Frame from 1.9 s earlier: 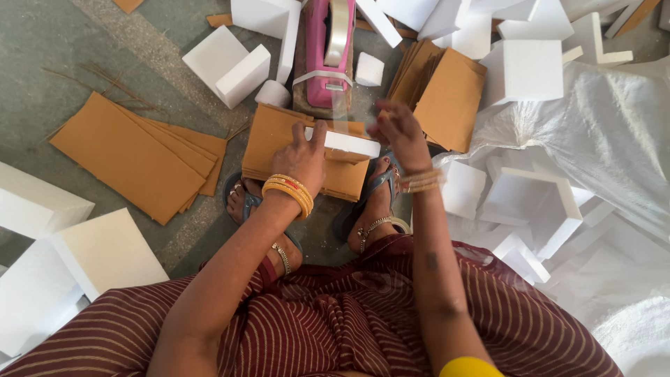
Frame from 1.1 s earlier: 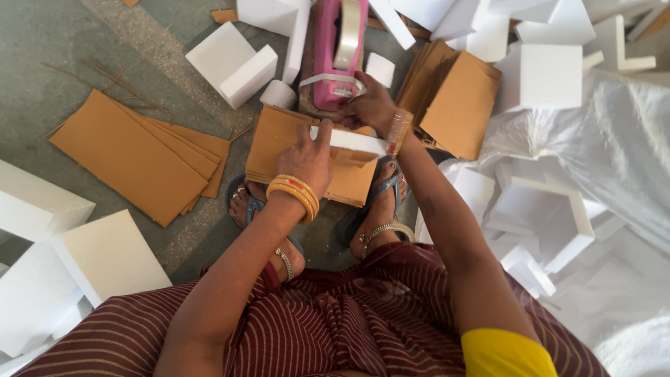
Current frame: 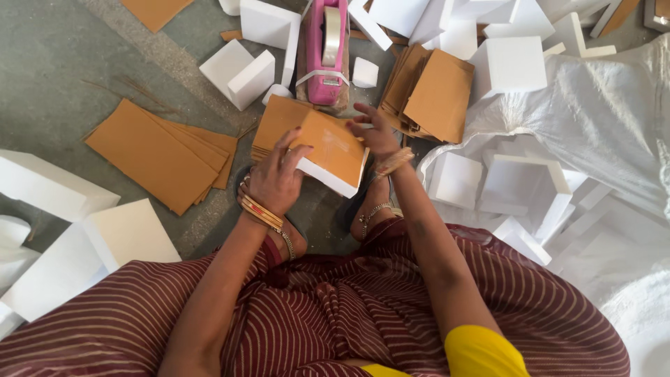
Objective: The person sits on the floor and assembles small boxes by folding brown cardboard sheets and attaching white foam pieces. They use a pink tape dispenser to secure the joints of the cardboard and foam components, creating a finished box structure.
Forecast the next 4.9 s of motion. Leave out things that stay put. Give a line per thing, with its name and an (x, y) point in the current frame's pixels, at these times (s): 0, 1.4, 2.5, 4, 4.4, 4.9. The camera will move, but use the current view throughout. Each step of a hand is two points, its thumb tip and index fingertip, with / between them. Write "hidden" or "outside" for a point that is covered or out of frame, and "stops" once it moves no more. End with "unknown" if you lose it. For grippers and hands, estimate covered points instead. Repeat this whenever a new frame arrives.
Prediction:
foam corner piece with taped cardboard: (331, 153) (348, 119) hidden hidden hidden hidden
bunch of brown cardboard sheets: (283, 128) (283, 128) (283, 128) (312, 137) (321, 139) (313, 130)
left hand: (295, 165)/(305, 146) (277, 129)/(281, 102) (267, 177)/(261, 153) (279, 151)/(261, 141) (281, 150)/(261, 142) (283, 144)/(261, 131)
right hand: (347, 122)/(351, 100) (394, 111)/(374, 116) unknown

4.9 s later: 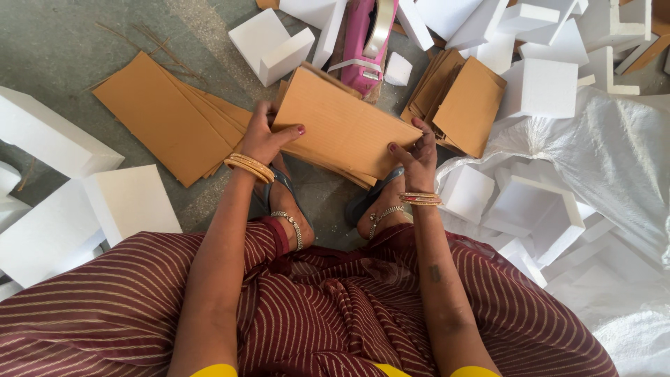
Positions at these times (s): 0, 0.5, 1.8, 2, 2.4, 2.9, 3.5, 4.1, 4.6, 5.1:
bunch of brown cardboard sheets: (345, 124) (343, 137) (230, 40) (135, 41) (165, 87) stops
thin cardboard strip: hidden hidden (499, 96) (520, 112) (465, 112) hidden hidden hidden hidden hidden
white L-shaped foam piece: (535, 215) (535, 215) (535, 215) (535, 215) (535, 215) (535, 215) (526, 214) (426, 131) (347, 158) (356, 166)
long brown cardboard sheet: hidden hidden (335, 138) (335, 138) (335, 138) (335, 138) (336, 142) (335, 141) (314, 118) (313, 124)
left hand: (304, 131)/(281, 113) (305, 139)/(273, 99) (197, 75)/(167, 61) (132, 76)/(112, 78) (145, 113)/(132, 126) (136, 103)/(92, 120) (291, 141)/(278, 124) (306, 150)/(286, 113) (296, 146)/(285, 120) (350, 163)/(324, 141)
right hand: (393, 148)/(412, 122) (392, 161)/(396, 140) (494, 120)/(500, 99) (505, 134)/(509, 116) (467, 135)/(465, 121) (377, 141)/(373, 134) (506, 188)/(537, 163) (471, 152)/(471, 132) (373, 162)/(378, 149) (361, 162)/(366, 147)

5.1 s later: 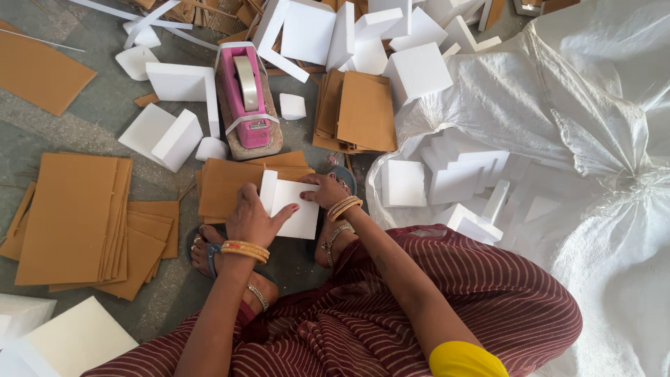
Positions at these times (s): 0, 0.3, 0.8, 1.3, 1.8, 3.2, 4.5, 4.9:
white L-shaped foam piece: (288, 205) (281, 209) (256, 183) (258, 193) (267, 187) stops
long brown cardboard sheet: (230, 186) (231, 185) (227, 172) (232, 165) (251, 161) (259, 156) hidden hidden
small folded cardboard sheet: (366, 110) (366, 110) (366, 110) (366, 110) (366, 110) (365, 108) (366, 100) (369, 95)
left hand: (285, 204)/(253, 194) (265, 209)/(242, 188) (251, 208)/(230, 203) (244, 193)/(224, 183) (253, 176)/(254, 160) (254, 190)/(244, 175) (258, 185)/(245, 172) (261, 184)/(249, 169)
right hand: (300, 197)/(300, 181) (297, 201)/(306, 169) (285, 195)/(290, 170) (280, 196)/(289, 182) (277, 181)/(279, 144) (350, 146)/(360, 107) (357, 118)/(363, 111) (365, 126)/(357, 95)

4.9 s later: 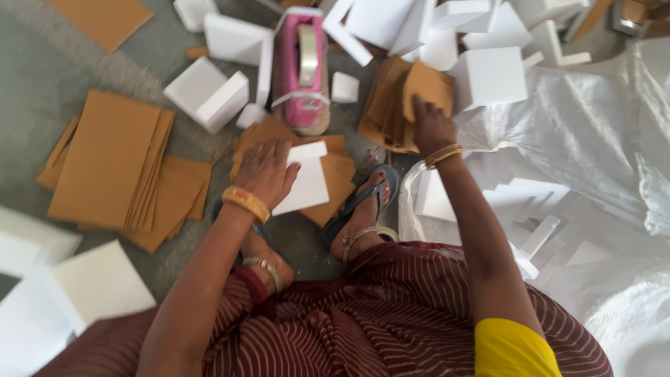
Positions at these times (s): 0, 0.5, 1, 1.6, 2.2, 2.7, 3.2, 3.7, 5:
white L-shaped foam piece: (304, 176) (284, 179) (307, 155) (308, 153) (311, 153) (311, 157) (315, 149) (315, 147) (312, 160)
small folded cardboard sheet: (429, 92) (318, 171) (299, 187) stops
left hand: (297, 165)/(288, 148) (300, 144)/(299, 130) (297, 169)/(296, 144) (283, 161)/(287, 145) (285, 159)/(286, 140) (290, 164)/(289, 146) (292, 157)/(292, 139) (294, 157)/(294, 139) (287, 165)/(292, 147)
right hand: (415, 124)/(415, 89) (332, 205)/(305, 183) (301, 213)/(294, 177) (317, 167)/(338, 125) (304, 160)/(322, 139) (328, 101)/(323, 103) (319, 179)/(317, 178) (313, 158)/(337, 152) (312, 139)/(327, 98)

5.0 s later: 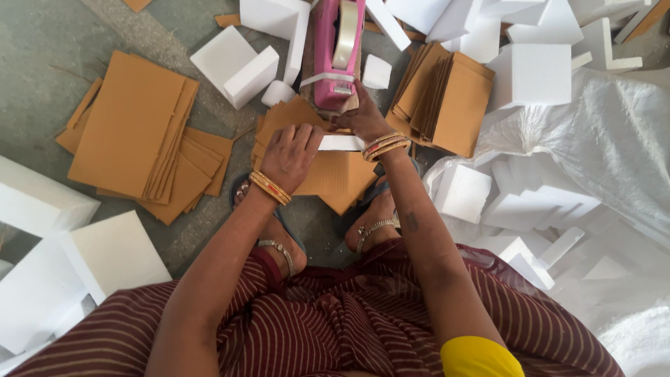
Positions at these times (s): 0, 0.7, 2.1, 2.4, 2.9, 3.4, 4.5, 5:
white L-shaped foam piece: (335, 145) (317, 132) (338, 136) (342, 132) (341, 132) (336, 150) (333, 143) (336, 167)
long brown cardboard sheet: (337, 132) hidden hidden hidden hidden hidden hidden (336, 150)
small folded cardboard sheet: (322, 173) (322, 161) (326, 166) (324, 164) (326, 164) (323, 175) (323, 170) (328, 185)
left hand: (310, 148)/(317, 130) (295, 141)/(289, 119) (322, 142)/(317, 124) (321, 137)/(319, 119) (320, 139)/(319, 123) (318, 154)/(317, 136) (314, 150)/(316, 137) (313, 162)/(319, 146)
right hand: (336, 122)/(355, 81) (353, 135)/(354, 126) (344, 74)/(344, 84) (344, 166)/(343, 164) (334, 145)/(361, 135) (362, 124)/(364, 101) (329, 111)/(350, 73) (328, 141)/(345, 100)

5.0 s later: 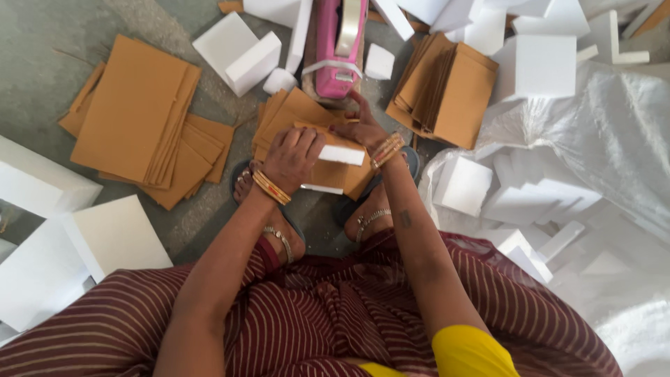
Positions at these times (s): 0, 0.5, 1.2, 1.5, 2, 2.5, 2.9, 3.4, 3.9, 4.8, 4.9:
white L-shaped foam piece: (337, 157) (311, 126) (335, 126) (337, 126) (343, 113) (345, 118) (344, 127) (344, 134) (338, 134) (308, 133) (306, 133)
small folded cardboard sheet: (329, 175) (321, 146) (330, 139) (331, 140) (336, 128) (335, 139) (341, 139) (339, 145) (328, 146) (305, 149) (306, 141)
left hand: (314, 151)/(319, 135) (293, 136)/(278, 119) (315, 135)/(309, 105) (317, 134)/(311, 103) (324, 121)/(315, 93) (323, 128)/(320, 99) (321, 136)/(320, 108) (324, 142)/(322, 115) (323, 142)/(323, 117) (288, 136)/(277, 116) (282, 130)/(276, 114)
right hand: (329, 131)/(347, 91) (346, 125)/(347, 114) (345, 132)/(348, 110) (348, 58)/(346, 72) (333, 142)/(332, 141) (332, 134)/(353, 139) (374, 115)/(381, 89) (341, 95)/(357, 65) (336, 110)/(352, 71) (373, 116)/(370, 98) (380, 117)/(368, 102)

